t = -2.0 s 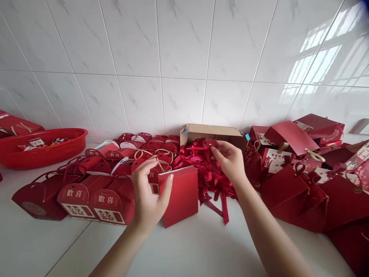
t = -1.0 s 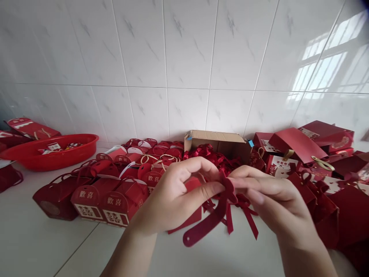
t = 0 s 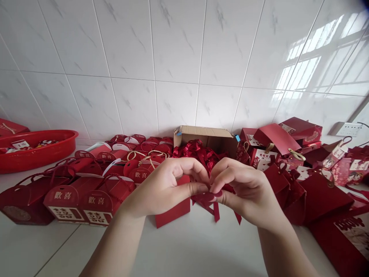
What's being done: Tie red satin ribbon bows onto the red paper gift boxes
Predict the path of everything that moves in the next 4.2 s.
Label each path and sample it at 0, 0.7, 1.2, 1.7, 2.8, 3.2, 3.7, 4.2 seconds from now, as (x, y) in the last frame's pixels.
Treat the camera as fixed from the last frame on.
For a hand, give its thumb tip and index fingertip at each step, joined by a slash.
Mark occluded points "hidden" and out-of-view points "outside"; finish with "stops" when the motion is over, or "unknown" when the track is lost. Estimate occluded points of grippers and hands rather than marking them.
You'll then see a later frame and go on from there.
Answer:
plain red triangular gift box: (175, 208) (175, 208) (175, 208) (173, 199) (189, 193) (189, 193) (188, 196) (187, 196)
red leather handle strap: (206, 198) (213, 191) (207, 186) (202, 185) (198, 175) (199, 173) (192, 175) (191, 175)
left hand: (210, 186)/(209, 188) (210, 178)/(208, 185) (185, 172)/(185, 158) (163, 185)/(158, 180) (181, 174)/(189, 158) (183, 171)/(186, 170) (185, 172)/(187, 175) (184, 174)/(188, 177)
right hand: (210, 196)/(213, 198) (212, 192)/(218, 191) (209, 188)/(212, 189) (204, 186)/(199, 187) (199, 176)/(199, 176) (201, 174)/(200, 174) (192, 177)/(190, 177) (189, 178)/(189, 177)

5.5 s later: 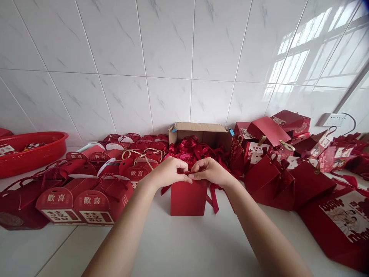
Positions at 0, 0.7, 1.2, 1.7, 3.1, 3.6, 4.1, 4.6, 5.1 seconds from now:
plain red triangular gift box: (189, 195) (189, 192) (195, 195) (205, 188) (218, 178) (213, 182) (210, 186) (209, 188) (209, 190)
red leather handle strap: (191, 173) (197, 166) (202, 165) (208, 155) (232, 164) (226, 171) (224, 171) (223, 168) (223, 168)
left hand: (192, 181)/(178, 177) (190, 170)/(180, 170) (194, 174)/(185, 175) (197, 166)/(188, 170) (210, 177)/(205, 186) (210, 176)/(206, 183) (210, 179)/(202, 182) stops
right hand: (188, 177)/(196, 178) (208, 166)/(210, 170) (209, 158)/(211, 159) (222, 144)/(226, 140) (232, 159)/(226, 150) (218, 171)/(210, 168) (220, 170)/(212, 170) (219, 168)/(213, 172) (220, 166)/(217, 173)

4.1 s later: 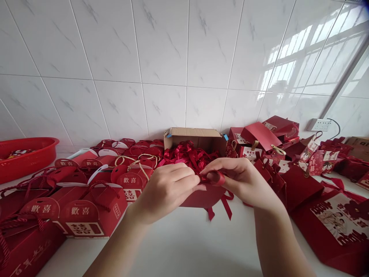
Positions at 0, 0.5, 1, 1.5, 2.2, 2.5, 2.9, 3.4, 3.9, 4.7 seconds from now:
plain red triangular gift box: (202, 193) (201, 195) (201, 197) (198, 205) (192, 204) (190, 201) (188, 203) (190, 200) (190, 200) (191, 197)
red leather handle strap: (215, 178) (214, 175) (214, 174) (214, 180) (202, 176) (201, 176) (198, 176) (198, 175) (199, 175) (194, 170)
left hand: (202, 186)/(195, 189) (203, 185)/(195, 187) (202, 187)/(194, 188) (200, 182)/(195, 180) (195, 181)/(192, 178) (194, 182)/(192, 179) (193, 179)/(189, 179) (192, 179)/(189, 179) (194, 178)/(190, 179) (196, 178)/(194, 176)
right hand: (211, 177)/(203, 177) (211, 175)/(205, 179) (211, 172)/(208, 180) (210, 179)/(206, 180) (195, 183)/(194, 182) (192, 184)/(194, 183) (193, 182)/(192, 177) (196, 183)/(193, 181) (195, 183)/(203, 182) (192, 172)/(191, 175)

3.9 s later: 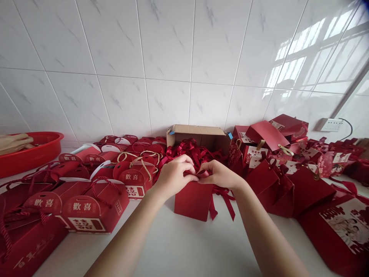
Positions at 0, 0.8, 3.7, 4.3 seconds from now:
red leather handle strap: (202, 174) (198, 168) hidden hidden
small red box with rope handles: (32, 244) (32, 244) (6, 258) (122, 272)
left hand: (197, 177)/(193, 178) (200, 177)/(198, 174) (15, 257)/outside outside/(77, 254)
right hand: (199, 181)/(207, 180) (196, 170)/(195, 173) (224, 219)/(218, 215) (227, 218)/(222, 214)

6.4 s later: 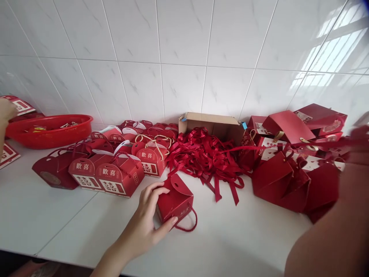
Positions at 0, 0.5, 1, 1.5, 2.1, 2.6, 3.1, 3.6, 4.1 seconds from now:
small red box with rope handles: (175, 200) (170, 203) (171, 204) (171, 208) (167, 212) (166, 212) (167, 215) (169, 208) (175, 219)
red satin ribbon: (225, 163) (222, 191) (216, 237) (214, 238) (206, 232) (200, 235) (184, 217) (209, 190) (168, 190)
left hand: (170, 214)/(168, 193) (162, 201)/(170, 187) (171, 194)/(173, 185) (171, 190)/(174, 192) (171, 181)/(174, 189) (161, 173)/(161, 178) (166, 174)/(170, 163) (160, 189)/(162, 187) (153, 196)/(154, 192)

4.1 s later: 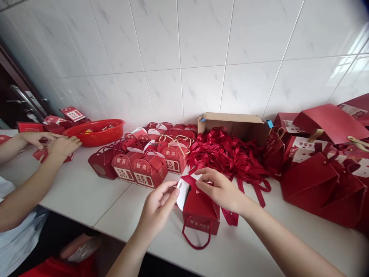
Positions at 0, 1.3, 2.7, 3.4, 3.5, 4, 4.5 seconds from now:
red satin ribbon: (193, 183) (188, 191) (188, 190) (209, 196) (204, 192) (217, 195) (213, 197)
left hand: (179, 187)/(179, 184) (182, 192)/(183, 184) (181, 183)/(179, 191) (172, 195)/(168, 203) (161, 196)/(158, 203) (169, 188)/(169, 188) (193, 191)/(181, 199)
right hand: (197, 180)/(200, 193) (195, 189)/(202, 203) (196, 193)/(201, 201) (206, 177)/(209, 184) (212, 175)/(215, 181) (216, 195)/(224, 198) (222, 205)/(231, 202)

